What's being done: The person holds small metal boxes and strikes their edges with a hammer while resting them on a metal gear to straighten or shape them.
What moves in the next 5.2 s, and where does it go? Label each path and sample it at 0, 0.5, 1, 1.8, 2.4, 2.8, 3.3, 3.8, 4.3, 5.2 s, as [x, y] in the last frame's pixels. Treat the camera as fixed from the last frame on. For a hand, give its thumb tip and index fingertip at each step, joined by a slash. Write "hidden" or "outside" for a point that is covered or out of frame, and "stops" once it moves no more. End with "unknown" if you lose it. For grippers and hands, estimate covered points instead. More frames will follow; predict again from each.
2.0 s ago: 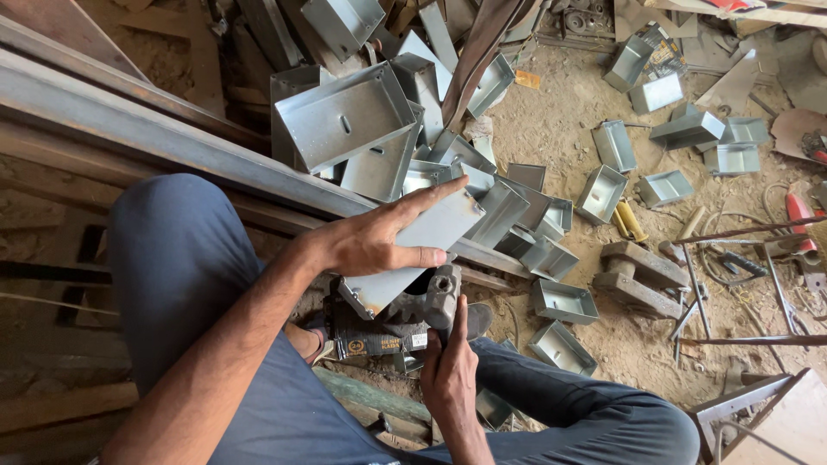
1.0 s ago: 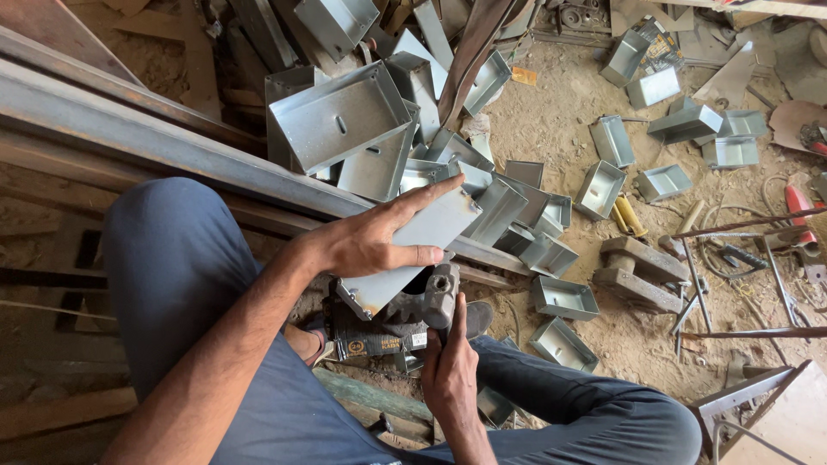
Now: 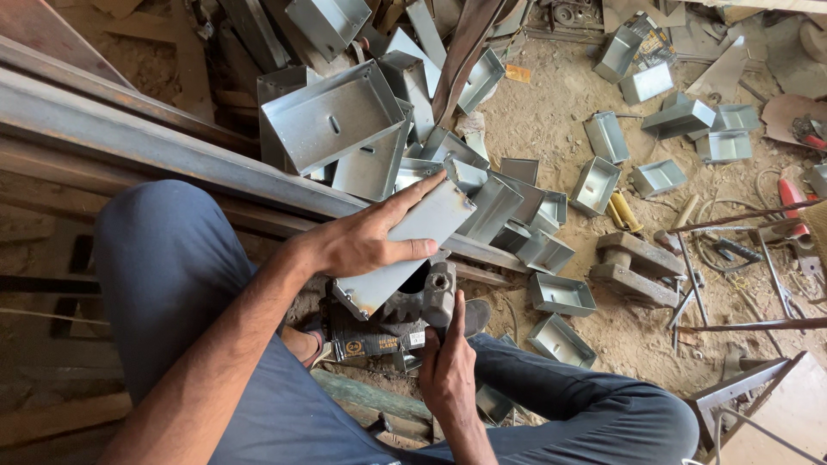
rectangular galvanized metal box: [406, 248] [405, 249] [406, 248] [405, 249] [406, 248] [407, 249] [399, 258] [389, 266] [377, 259] [378, 265]
steel hammer with dark handle: [439, 311] [439, 312] [440, 312] [439, 312] [440, 311] [443, 311] [519, 304] [589, 259] [621, 239] [550, 233]
left hand: [434, 252]/[433, 172] [436, 268]/[432, 174] [436, 269]/[432, 174] [436, 271]/[431, 175] [438, 270]/[432, 175] [437, 269]/[422, 174] [413, 297]/[417, 216] [403, 253]/[402, 233] [384, 251]/[394, 214] [390, 246]/[390, 235]
right hand: [432, 330]/[464, 292] [433, 329]/[465, 291] [433, 330]/[465, 291] [432, 330]/[466, 293] [433, 330]/[467, 292] [434, 330]/[468, 292] [502, 336]/[520, 303] [554, 305]/[592, 280] [592, 295]/[627, 258] [555, 289]/[566, 248]

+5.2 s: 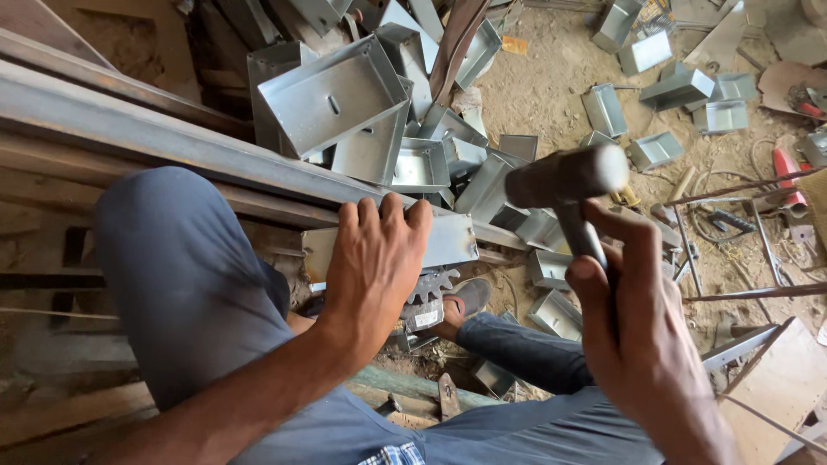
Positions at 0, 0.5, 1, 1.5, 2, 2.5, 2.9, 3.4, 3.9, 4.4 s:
rectangular galvanized metal box: [389, 249] [387, 247] [390, 249] [393, 248] [390, 250] [387, 247] [456, 220] [461, 227] [453, 221] [454, 213]
steel hammer with dark handle: [571, 213] [550, 242] [542, 262] [517, 305] [551, 276] [522, 252] [632, 248] [615, 241] [658, 228] [584, 234]
left hand: [401, 230]/[401, 219] [400, 226]/[397, 222] [401, 227]/[396, 226] [393, 231]/[396, 220] [400, 232]/[398, 223] [397, 228]/[395, 220] [424, 230]/[419, 202] [424, 223]/[417, 217] [416, 215]/[406, 204] [414, 210]/[407, 201]
right hand: [577, 270]/[587, 228] [554, 286]/[568, 242] [554, 305]/[566, 263] [531, 339]/[533, 293] [559, 320]/[581, 285] [529, 299]/[543, 252] [607, 292]/[642, 253] [617, 278]/[651, 240] [662, 276]/[698, 240] [588, 278]/[593, 233]

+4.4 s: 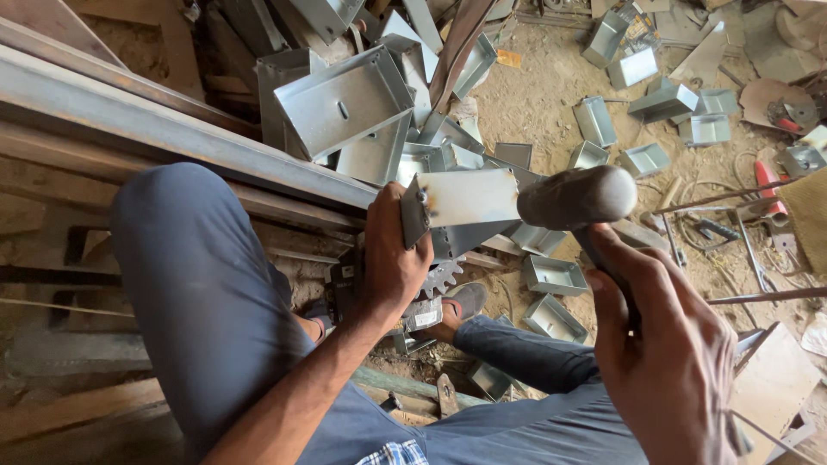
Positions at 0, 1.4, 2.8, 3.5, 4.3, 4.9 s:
steel hammer with dark handle: [589, 232] [524, 237] [582, 236] [592, 246] [549, 253] [497, 251]
right hand: [593, 274]/[598, 232] [547, 283]/[549, 238] [577, 274]/[587, 234] [591, 281]/[601, 242] [562, 290]/[566, 254] [515, 291]/[516, 252]

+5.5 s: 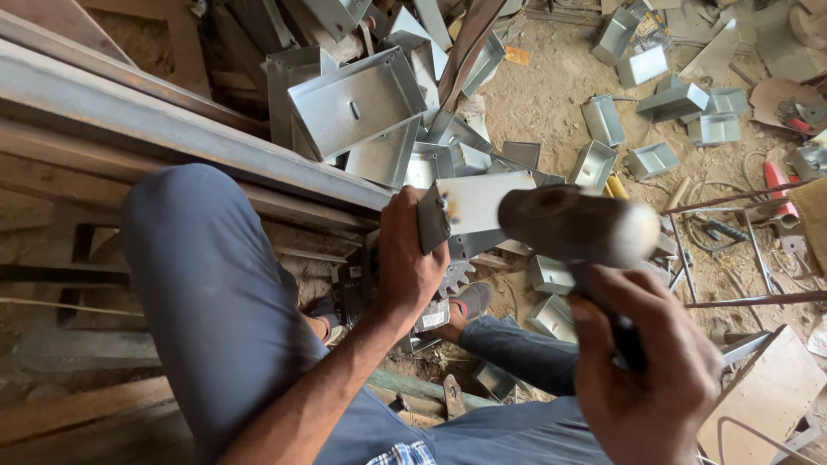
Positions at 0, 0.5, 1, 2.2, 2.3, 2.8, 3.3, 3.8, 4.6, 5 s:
rectangular galvanized metal box: [473, 216] [463, 211] [473, 213] [474, 211] [473, 214] [469, 216] [473, 215] [473, 211] [460, 218] [445, 218]
steel hammer with dark handle: [585, 262] [552, 257] [587, 253] [591, 250] [585, 252] [592, 262] [611, 241] [609, 258] [557, 296] [565, 277]
left hand: [436, 211]/[430, 204] [435, 209]/[427, 202] [438, 208]/[428, 199] [439, 214]/[426, 197] [439, 213]/[427, 197] [437, 213]/[430, 204] [439, 214]/[429, 203] [436, 212]/[427, 202] [485, 239]/[479, 160] [457, 211]/[464, 165]
right hand: [581, 293]/[594, 263] [563, 292]/[566, 257] [587, 293]/[605, 257] [593, 291]/[606, 255] [583, 293]/[597, 255] [567, 294]/[587, 262] [620, 284]/[635, 254] [594, 296]/[618, 264] [553, 327]/[570, 297] [560, 310]/[576, 279]

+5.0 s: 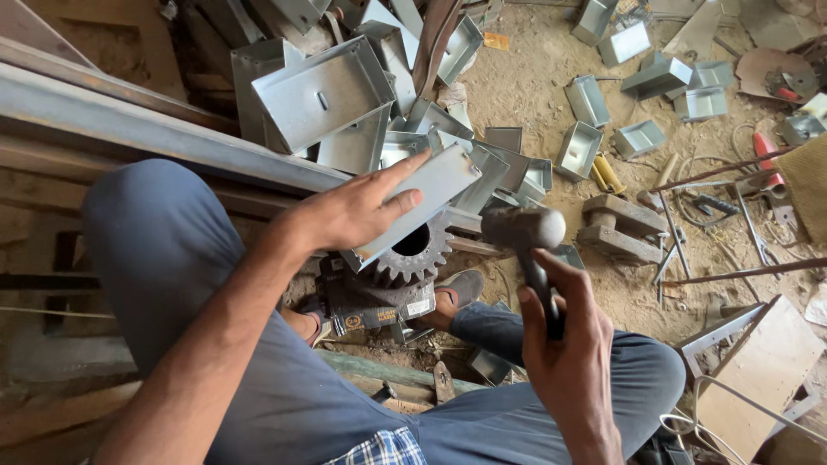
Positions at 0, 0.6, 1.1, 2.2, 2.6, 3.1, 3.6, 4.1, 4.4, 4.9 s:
steel hammer with dark handle: [530, 256] [526, 209] [488, 232] [510, 216] [515, 221] [480, 238] [481, 232] [482, 245] [492, 243] [495, 256]
left hand: [423, 198]/[430, 153] [417, 200]/[429, 158] [412, 188]/[427, 154] [417, 183]/[431, 152] [413, 177]/[425, 148] [413, 176]/[426, 145] [412, 176]/[424, 145] [412, 178]/[427, 147] [417, 183]/[432, 153] [422, 189]/[439, 160]
right hand: [527, 288]/[541, 256] [521, 248]/[535, 215] [497, 263]/[502, 224] [514, 256]/[522, 218] [505, 263]/[516, 225] [487, 267]/[490, 236] [485, 276]/[483, 231] [483, 286]/[475, 244] [496, 287]/[492, 248] [500, 298]/[500, 265]

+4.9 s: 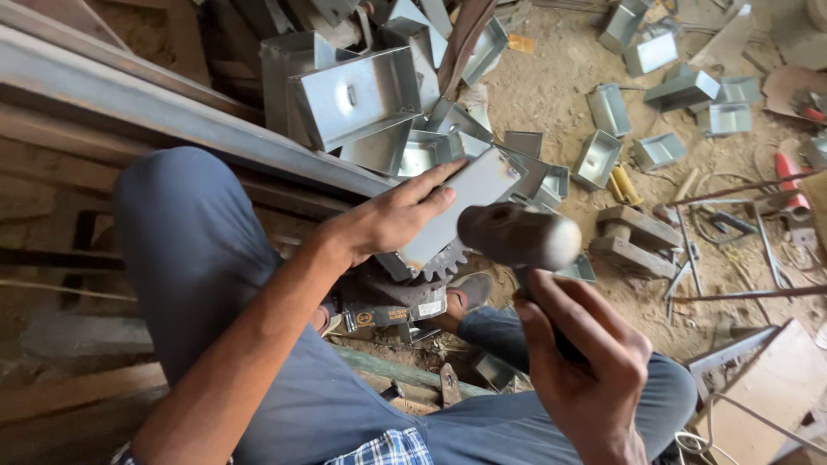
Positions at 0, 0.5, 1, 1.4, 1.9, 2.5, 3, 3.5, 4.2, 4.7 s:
rectangular galvanized metal box: [451, 212] [452, 208] [454, 211] [456, 217] [470, 219] [448, 181] [468, 201] [453, 201] [466, 189] [470, 189]
steel hammer with dark handle: [527, 266] [574, 253] [539, 241] [555, 275] [511, 296] [496, 319] [496, 318] [502, 319] [554, 274] [506, 248]
left hand: [451, 193]/[467, 163] [451, 190]/[466, 160] [453, 190]/[465, 159] [465, 242]/[450, 193] [461, 236]/[458, 191] [437, 213]/[436, 154] [450, 246]/[453, 157] [453, 216]/[452, 164] [441, 192]/[450, 162] [437, 191]/[449, 163]
right hand: [530, 309]/[532, 276] [553, 281]/[561, 247] [549, 268]/[560, 232] [556, 285]/[561, 281] [512, 295]/[512, 293] [501, 299]/[497, 310] [503, 302]/[498, 311] [504, 302]/[493, 298] [549, 294]/[556, 260] [529, 276]/[529, 258]

